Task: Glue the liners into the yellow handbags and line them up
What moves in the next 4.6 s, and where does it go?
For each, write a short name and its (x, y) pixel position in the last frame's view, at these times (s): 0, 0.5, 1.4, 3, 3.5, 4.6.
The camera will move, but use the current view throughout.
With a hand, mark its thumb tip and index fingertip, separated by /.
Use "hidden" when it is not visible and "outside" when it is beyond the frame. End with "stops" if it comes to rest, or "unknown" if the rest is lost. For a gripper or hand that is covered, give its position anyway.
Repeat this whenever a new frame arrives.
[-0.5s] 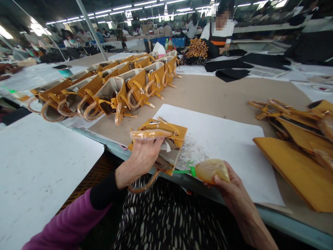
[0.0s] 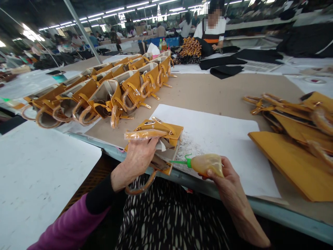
yellow handbag with grey liner: (156, 144) (156, 144) (156, 143) hidden (193, 133) (190, 154)
glue bottle with green nozzle: (206, 165) (208, 174) (201, 148) outside outside (270, 111)
right hand: (208, 168)/(210, 161) (211, 177)/(211, 168) (200, 151)/(205, 144) outside/(308, 154) outside/(330, 153) (332, 96)/(253, 102)

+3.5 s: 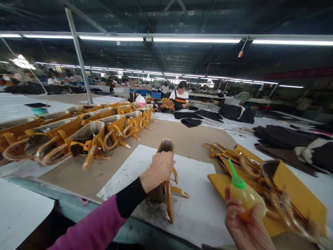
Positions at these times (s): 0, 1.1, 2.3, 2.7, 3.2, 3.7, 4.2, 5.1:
yellow handbag with grey liner: (164, 175) (159, 196) (159, 183) (158, 183) (157, 184) (157, 183) (158, 187) (160, 198)
glue bottle with green nozzle: (246, 200) (194, 162) (202, 163) (202, 164) (202, 165) (200, 165) (198, 165) (194, 165)
left hand: (173, 161)/(169, 161) (163, 175)/(157, 162) (159, 166)/(158, 170) (158, 167)/(157, 170) (157, 168)/(157, 171) (155, 168)/(157, 171) (154, 169)/(154, 173) (158, 178)/(152, 173)
right hand: (259, 204)/(238, 189) (202, 159)/(191, 155) (215, 165)/(200, 161) unknown

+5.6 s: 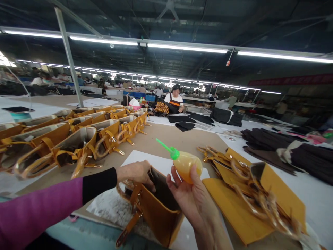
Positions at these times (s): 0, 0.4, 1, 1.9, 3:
glue bottle with green nozzle: (187, 167) (189, 161) (191, 162) (190, 162) (191, 159)
left hand: (154, 193)/(149, 178) (142, 184)/(147, 183) (148, 177)/(152, 177) (150, 177)/(149, 177) unknown
right hand: (193, 164)/(186, 163) (194, 158)/(188, 157) (194, 156)/(191, 157) (193, 156)/(191, 156) (196, 155)/(193, 156)

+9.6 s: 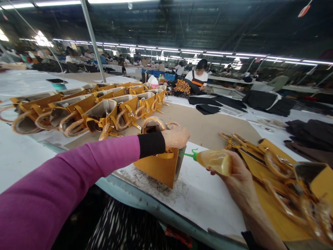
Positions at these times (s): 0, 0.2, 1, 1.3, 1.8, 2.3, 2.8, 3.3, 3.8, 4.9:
yellow handbag with grey liner: (161, 158) (161, 159) (162, 164) (162, 168) (157, 170) (157, 170) (157, 171) (154, 173) (146, 182) (144, 183)
glue bottle with green nozzle: (213, 162) (212, 167) (201, 187) (203, 191) (203, 198) (203, 201) (199, 205) (195, 211) (194, 210) (188, 223)
left hand: (180, 142)/(182, 143) (179, 143)/(182, 143) (178, 159)/(178, 160) (173, 167)/(177, 169) (170, 174)/(171, 177) (171, 175)/(169, 179) (167, 175)/(167, 178) (161, 179)/(157, 181) (145, 193)/(153, 180) (148, 192)/(154, 179)
right hand: (212, 165)/(217, 154) (211, 170)/(215, 158) (203, 192)/(202, 180) (202, 196)/(205, 185) (202, 202)/(206, 192) (203, 203)/(205, 194) (199, 206)/(200, 198) (196, 212)/(199, 205) (195, 211)/(197, 205) (187, 223)/(188, 211)

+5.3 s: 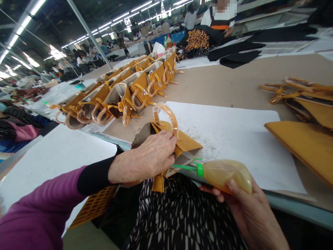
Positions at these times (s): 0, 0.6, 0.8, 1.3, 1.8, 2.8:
glue bottle with green nozzle: (225, 176) (227, 178) (224, 177) (229, 186) (230, 176) (229, 175)
right hand: (225, 176)/(222, 168) (228, 178)/(225, 168) (224, 177)/(221, 168) (229, 190)/(230, 174) (225, 179)/(234, 165) (227, 175)/(229, 167)

